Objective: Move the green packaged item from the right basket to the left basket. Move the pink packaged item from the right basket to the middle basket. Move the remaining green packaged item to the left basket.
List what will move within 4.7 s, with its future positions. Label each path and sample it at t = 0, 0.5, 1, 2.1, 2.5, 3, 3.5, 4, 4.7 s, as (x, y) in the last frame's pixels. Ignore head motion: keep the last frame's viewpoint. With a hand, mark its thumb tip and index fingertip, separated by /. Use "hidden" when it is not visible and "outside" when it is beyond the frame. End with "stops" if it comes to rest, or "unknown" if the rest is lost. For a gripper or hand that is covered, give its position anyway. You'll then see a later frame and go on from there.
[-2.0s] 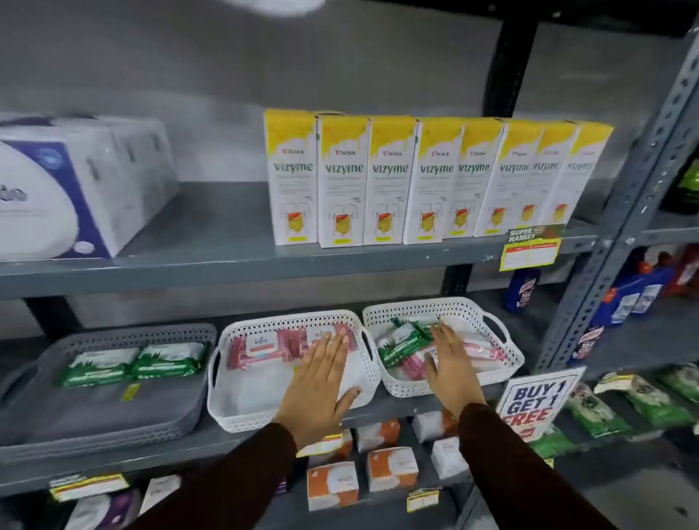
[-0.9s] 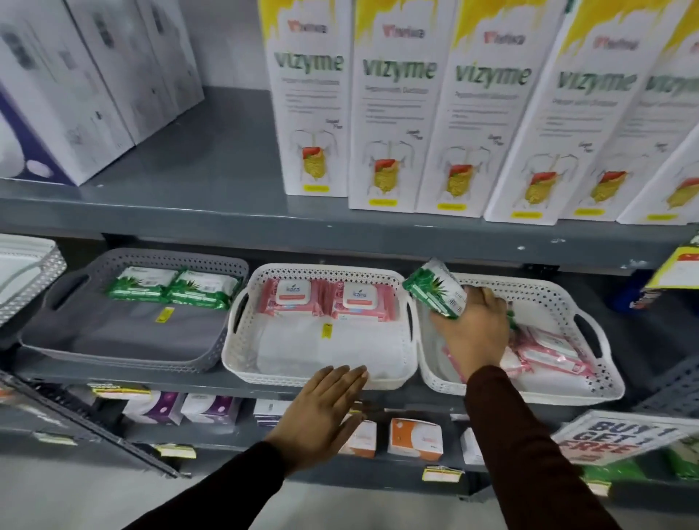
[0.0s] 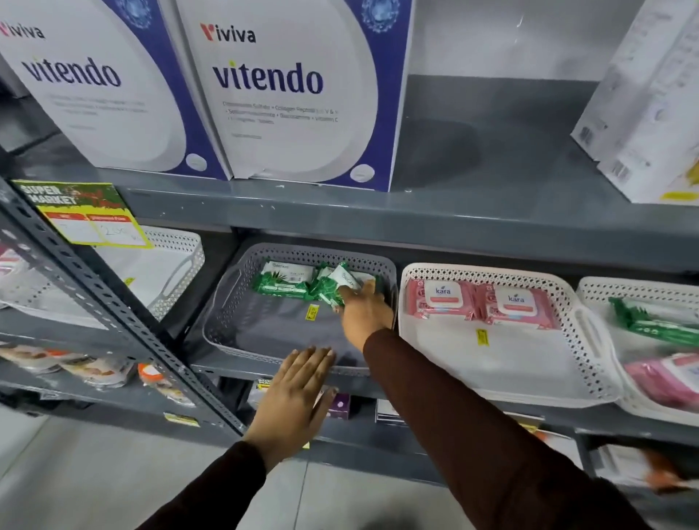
green wipes pack: (337, 286) (348, 318) stops
pink Kara wipes pack: (667, 379) (667, 379) (687, 382) (532, 329) stops
pink Kara wipes pack: outside outside outside outside (693, 385) (661, 346) (475, 317) (452, 328) (452, 328)
green wipes pack: (659, 321) (659, 321) (659, 321) (659, 321) (659, 321) (659, 321) (659, 321) (659, 321) (617, 343)
left hand: (332, 389)/(331, 352) (479, 415)/(468, 379) (613, 440)/(597, 396) (577, 436)/(551, 390) (595, 439)/(574, 392) (547, 434)/(532, 391) (454, 413)/(444, 375) (497, 426)/(489, 383) (594, 444)/(583, 396)
right hand: (353, 311)/(347, 293) (531, 307)/(526, 292) outside/(696, 366) outside outside outside (470, 327)/(501, 326) (568, 315)/(563, 317) (628, 370)/(634, 354)

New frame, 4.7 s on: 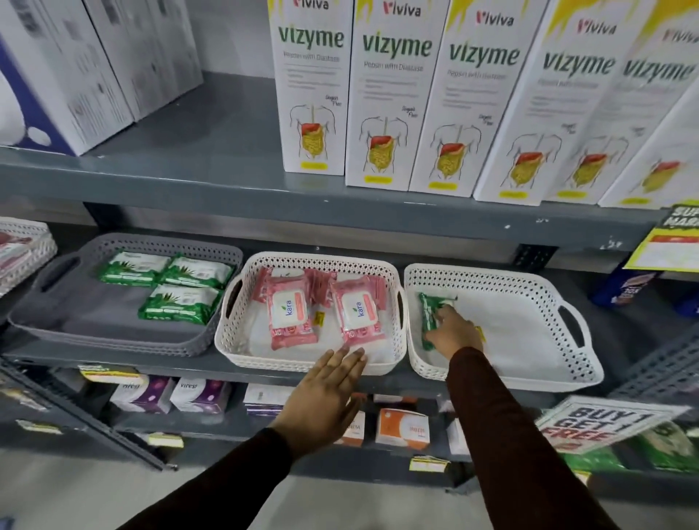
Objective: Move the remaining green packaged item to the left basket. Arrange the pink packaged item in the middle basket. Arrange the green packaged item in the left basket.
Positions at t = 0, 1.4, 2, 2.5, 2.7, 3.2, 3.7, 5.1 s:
pink Kara wipes pack: (357, 309) (357, 309) (357, 309) (354, 305) (350, 315) (354, 334) (341, 324) (344, 317)
pink Kara wipes pack: (289, 310) (289, 310) (289, 310) (298, 306) (295, 309) (285, 329) (285, 323) (259, 311)
green wipes pack: (436, 317) (114, 288) (113, 295) stops
left hand: (363, 396)/(363, 356) (62, 360)/(63, 331) (227, 352)/(231, 338) (309, 300)/(263, 283) (300, 315)/(269, 280) (265, 327)/(288, 299) (274, 324)/(290, 312) (73, 303)/(119, 277)
right hand: (426, 337)/(435, 323) (91, 296)/(118, 299) (312, 307)/(312, 300) (334, 318)/(360, 300) (337, 328)/(356, 300) (354, 309)/(381, 307) (332, 331)/(352, 305) (185, 320)/(174, 293)

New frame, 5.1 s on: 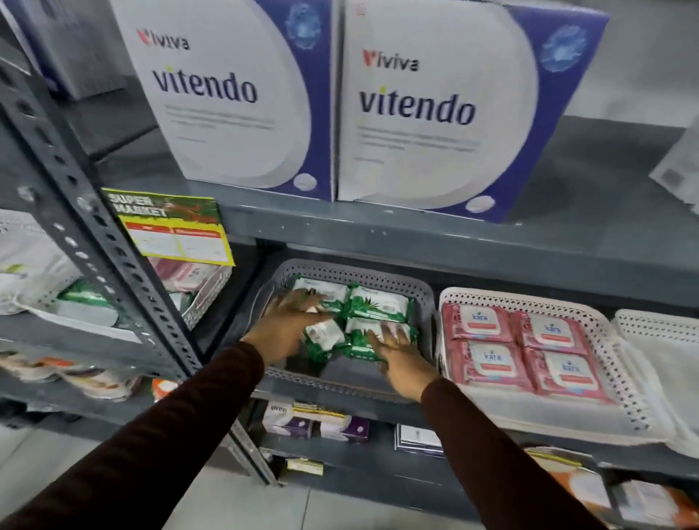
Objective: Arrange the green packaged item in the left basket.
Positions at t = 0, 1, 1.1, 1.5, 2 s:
green wipes pack: (378, 338) (359, 334) (356, 338) (349, 342) (366, 339)
green wipes pack: (320, 333) (310, 329) (313, 332) (315, 336) (306, 330)
left hand: (289, 337)/(329, 312) (322, 306)/(319, 278) (325, 299)/(322, 273) (321, 304)/(322, 286) (460, 326)/(454, 309)
right hand: (387, 361)/(370, 330) (367, 320)/(365, 308) (359, 311)/(364, 289) (349, 315)/(355, 294) (512, 329)/(505, 309)

